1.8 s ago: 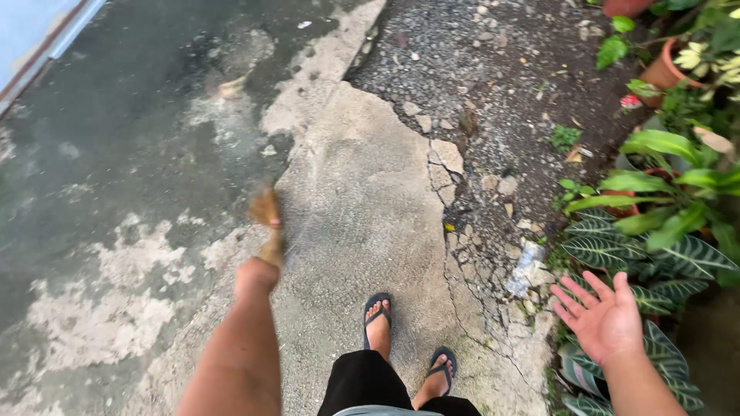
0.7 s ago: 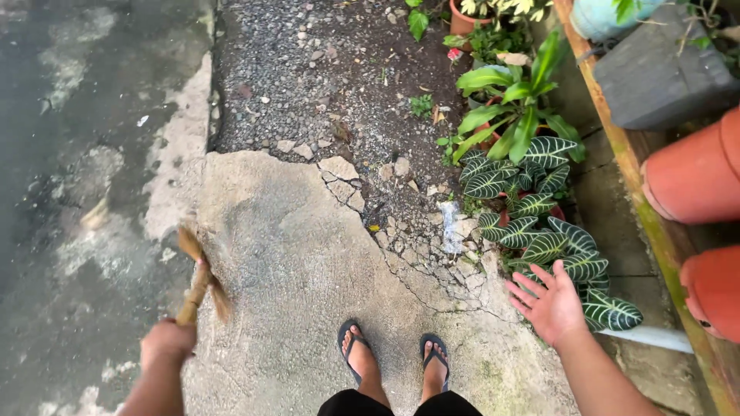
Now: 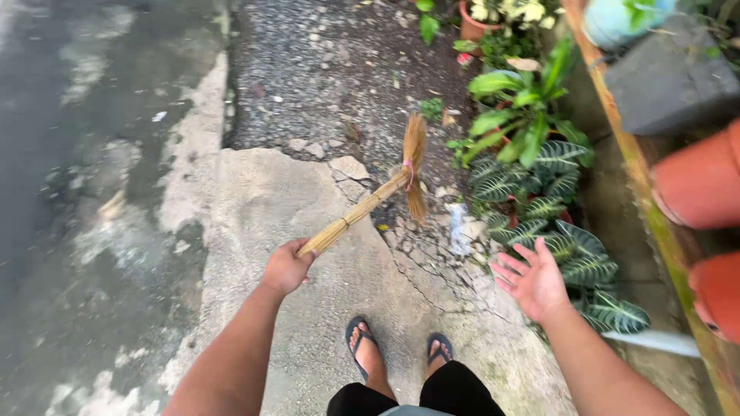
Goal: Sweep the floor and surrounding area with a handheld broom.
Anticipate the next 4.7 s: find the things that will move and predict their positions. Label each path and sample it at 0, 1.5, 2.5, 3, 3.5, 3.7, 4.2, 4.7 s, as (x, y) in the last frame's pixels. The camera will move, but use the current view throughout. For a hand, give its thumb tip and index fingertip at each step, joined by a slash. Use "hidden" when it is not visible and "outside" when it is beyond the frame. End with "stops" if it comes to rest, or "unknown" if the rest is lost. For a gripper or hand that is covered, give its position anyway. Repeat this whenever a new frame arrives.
straw hand broom: (372, 202) hidden outside outside outside outside outside outside
right hand: (542, 238)/(514, 245) (561, 377)/(530, 360) outside outside outside outside outside outside

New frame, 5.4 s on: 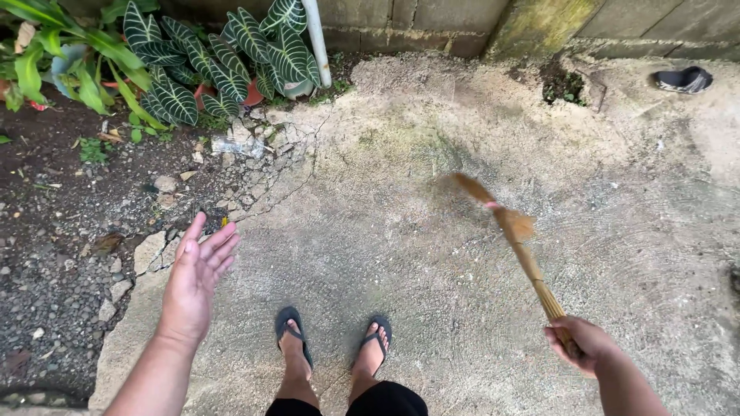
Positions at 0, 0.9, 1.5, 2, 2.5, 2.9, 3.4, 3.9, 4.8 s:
straw hand broom: (523, 254) (387, 225) (345, 251) (240, 194) (379, 285) (249, 228) (392, 391) (325, 374) outside
left hand: (190, 237)/(203, 213) (112, 221)/(136, 199) outside/(30, 130) outside/(51, 118) outside/(35, 115) (38, 128)/(101, 125) (97, 164)/(153, 157) (153, 262)/(196, 233) outside/(255, 415)
right hand: (552, 319)/(549, 321) (440, 282)/(439, 283) (344, 288)/(345, 301) (266, 263)/(285, 255) (365, 311)/(365, 318) (266, 290)/(273, 287) outside outside outside

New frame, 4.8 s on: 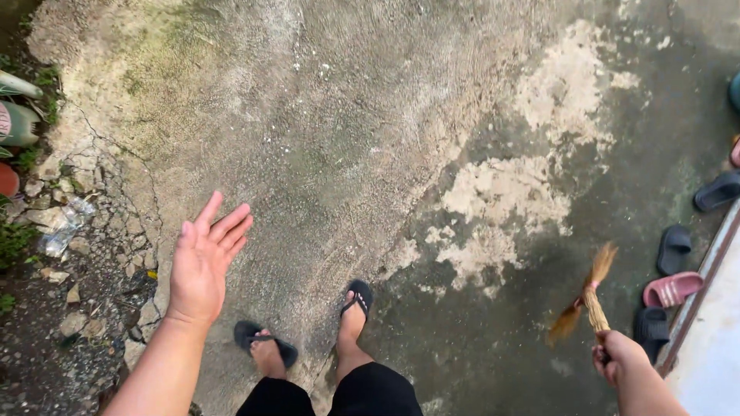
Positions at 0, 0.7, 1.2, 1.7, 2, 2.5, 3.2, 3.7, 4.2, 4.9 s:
straw hand broom: (593, 305) (415, 202) (563, 259) (429, 199) (420, 143) (577, 264) (517, 150) (590, 181) (667, 260) (462, 92)
left hand: (183, 222)/(217, 195) (161, 181)/(210, 146) (130, 195)/(177, 162) (163, 10)/(204, 1) outside outside outside outside outside/(444, 12) outside
right hand: (593, 329)/(592, 335) (463, 248)/(463, 255) (580, 301)/(577, 316) (474, 245)/(486, 261) (486, 216)/(489, 231) (589, 315)/(584, 342) (532, 196)/(535, 208) (640, 251)/(647, 264) (683, 293)/(697, 312) (494, 142)/(503, 151)

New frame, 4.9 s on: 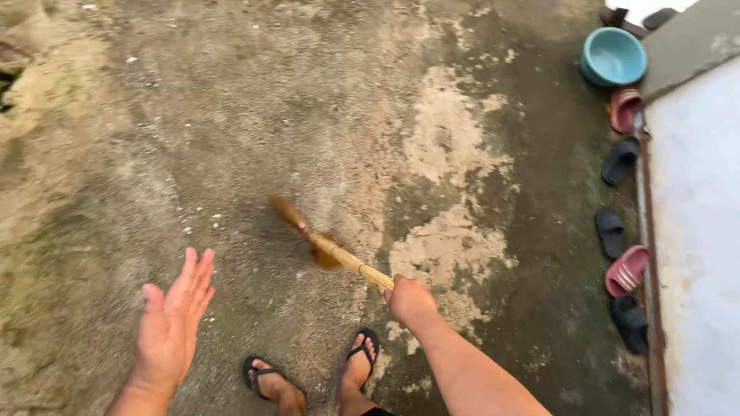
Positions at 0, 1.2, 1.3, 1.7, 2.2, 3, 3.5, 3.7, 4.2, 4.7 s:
straw hand broom: (335, 252) (150, 313) (145, 303) (271, 219) (124, 393) (211, 384) outside outside (127, 259) outside
left hand: (139, 288)/(199, 252) outside outside outside outside outside outside outside outside outside
right hand: (386, 292)/(400, 290) (218, 312)/(238, 301) (224, 302)/(245, 289) (302, 238)/(322, 228) (209, 353)/(231, 339) (233, 378)/(249, 357) outside outside (152, 264)/(178, 243) outside

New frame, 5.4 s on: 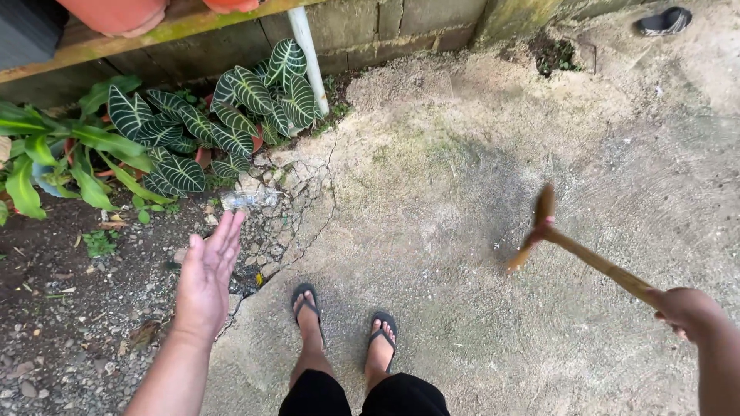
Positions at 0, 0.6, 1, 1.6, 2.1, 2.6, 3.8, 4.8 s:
straw hand broom: (580, 253) (348, 213) (342, 169) (278, 193) (257, 205) (545, 233) (406, 129) (360, 134)
left hand: (191, 234)/(230, 211) (116, 171)/(165, 161) (71, 134)/(127, 127) (3, 190)/(63, 179) (48, 148)/(106, 140) (223, 57)/(265, 62) (328, 78)/(340, 79) (239, 163)/(254, 163)
right hand: (637, 293)/(646, 306) (394, 242)/(408, 245) (399, 200)/(416, 208) (292, 218)/(301, 224) (323, 224)/(336, 222) (583, 288)/(594, 311) (470, 153)/(474, 160) (402, 151)/(411, 151)

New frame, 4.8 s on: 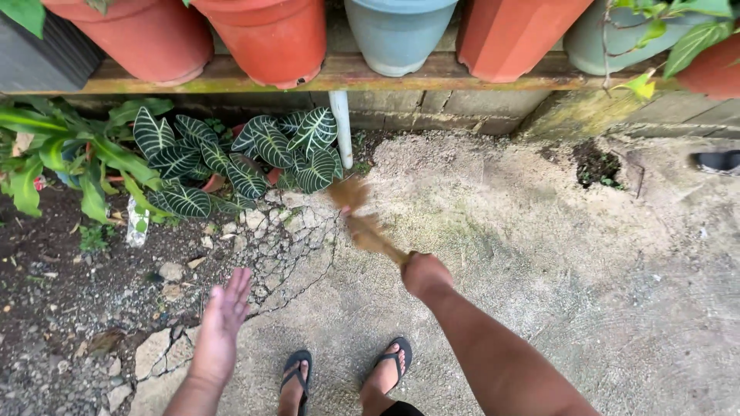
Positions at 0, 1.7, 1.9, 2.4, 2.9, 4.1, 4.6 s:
straw hand broom: (370, 235) outside outside outside outside hidden hidden
left hand: (216, 280)/(240, 263) outside outside unknown

